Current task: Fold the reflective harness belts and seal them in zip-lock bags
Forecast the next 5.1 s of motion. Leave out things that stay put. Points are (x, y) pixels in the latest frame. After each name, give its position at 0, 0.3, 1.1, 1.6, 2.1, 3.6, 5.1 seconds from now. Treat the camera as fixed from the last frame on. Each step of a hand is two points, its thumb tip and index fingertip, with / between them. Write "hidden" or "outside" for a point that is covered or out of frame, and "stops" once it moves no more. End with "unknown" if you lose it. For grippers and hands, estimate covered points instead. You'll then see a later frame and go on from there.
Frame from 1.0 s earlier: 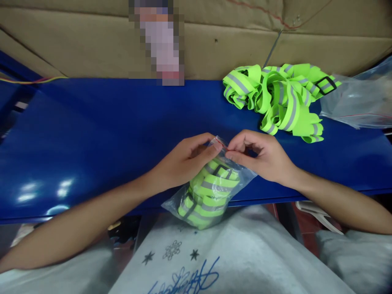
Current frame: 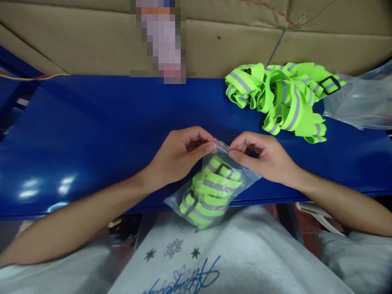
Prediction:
zip-lock bag with folded harness: (211, 186) (211, 187) (209, 188) (209, 189) (210, 191) (205, 190) (203, 177)
left hand: (220, 144)/(217, 149) (224, 148)/(220, 150) (226, 153)/(221, 155) (227, 154)/(222, 156) (224, 158)/(222, 158) (221, 155)/(220, 158) (209, 140)/(203, 143)
right hand: (228, 156)/(230, 155) (229, 157)/(231, 156) (226, 162)/(229, 158) (223, 164)/(232, 162) (226, 161)/(230, 163) (229, 162)/(231, 161) (239, 150)/(248, 152)

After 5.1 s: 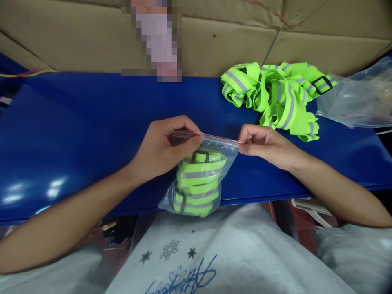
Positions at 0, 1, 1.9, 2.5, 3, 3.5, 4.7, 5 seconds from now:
zip-lock bag with folded harness: (199, 176) (202, 182) (203, 186) (205, 186) (206, 192) (206, 194) (212, 172) (211, 168)
left hand: (205, 139)/(199, 141) (211, 146)/(207, 148) (215, 149)/(213, 153) (219, 151)/(215, 153) (222, 154)/(219, 156) (224, 154)/(219, 157) (208, 133)/(210, 139) (205, 128)/(206, 137)
right hand: (235, 148)/(244, 150) (230, 152)/(233, 154) (227, 157)/(232, 157) (225, 159)/(230, 158) (224, 160)/(228, 159) (222, 159)/(228, 159) (228, 140)/(231, 141) (230, 134)/(232, 137)

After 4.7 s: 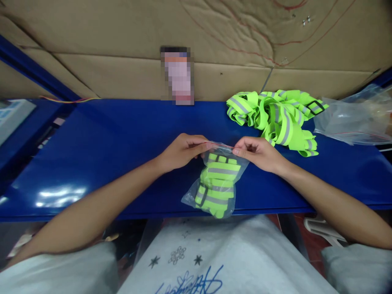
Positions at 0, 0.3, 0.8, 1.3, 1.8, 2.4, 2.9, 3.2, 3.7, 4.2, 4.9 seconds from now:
zip-lock bag with folded harness: (217, 181) (217, 178) (213, 172) (214, 174) (216, 192) (215, 195) (215, 195) (214, 197) (214, 198) (212, 189) (218, 167)
left hand: (215, 147)/(216, 152) (212, 142)/(213, 150) (209, 135)/(214, 137) (212, 140)/(214, 139) (216, 157)/(220, 147) (217, 158)/(221, 149) (217, 159)/(221, 157) (219, 160)/(222, 156) (219, 161)/(221, 162) (213, 151)/(208, 147) (216, 146)/(215, 131)
right hand: (231, 152)/(234, 154) (234, 148)/(235, 151) (235, 147)/(234, 148) (235, 145)/(235, 148) (233, 163)/(231, 159) (232, 167)/(238, 165) (232, 165)/(232, 161) (230, 162)/(229, 160) (235, 173)/(243, 169) (247, 165)/(255, 160) (242, 141)/(239, 142)

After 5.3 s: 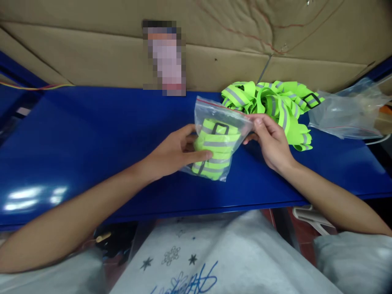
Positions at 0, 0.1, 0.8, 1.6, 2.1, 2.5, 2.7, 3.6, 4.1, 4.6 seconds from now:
zip-lock bag with folded harness: (217, 143) (210, 131) (253, 131) hidden hidden hidden (94, 98) stops
neon green reflective harness belt: (243, 97) (243, 97) (243, 97) (243, 97) (243, 97) (243, 97) (243, 97) (267, 34) outside (258, 112)
left hand: (215, 156)/(211, 133) (209, 146)/(203, 118) (196, 123)/(209, 122) unknown
right hand: (257, 119)/(246, 122) (263, 116)/(247, 117) (263, 137)/(263, 126) (234, 157)/(214, 155) (236, 148)/(220, 140) (238, 139)/(231, 130) (243, 131)/(239, 121) outside/(293, 6) unknown

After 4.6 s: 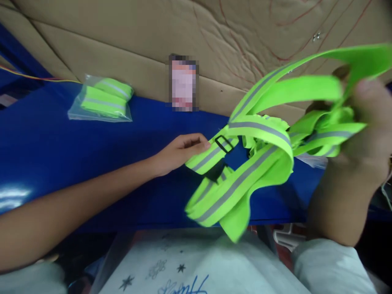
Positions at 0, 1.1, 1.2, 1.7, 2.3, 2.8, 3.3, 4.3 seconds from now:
neon green reflective harness belt: (263, 139) (225, 172) (225, 173) (230, 156) (234, 160) (231, 162) (230, 165) (233, 165)
left hand: (213, 145)/(205, 153) (214, 172)/(217, 163) (214, 170)/(216, 162) (208, 166)/(210, 152) (205, 164)/(204, 159) (200, 159)/(200, 154) (204, 156)/(204, 150) (204, 151)/(207, 146)
right hand: (355, 82)/(323, 73) (227, 163)/(232, 158) (227, 163)/(231, 158) (216, 178)/(214, 154) (219, 174)/(216, 165) (220, 168)/(217, 155) (232, 157)/(226, 147) (239, 160)/(228, 147)

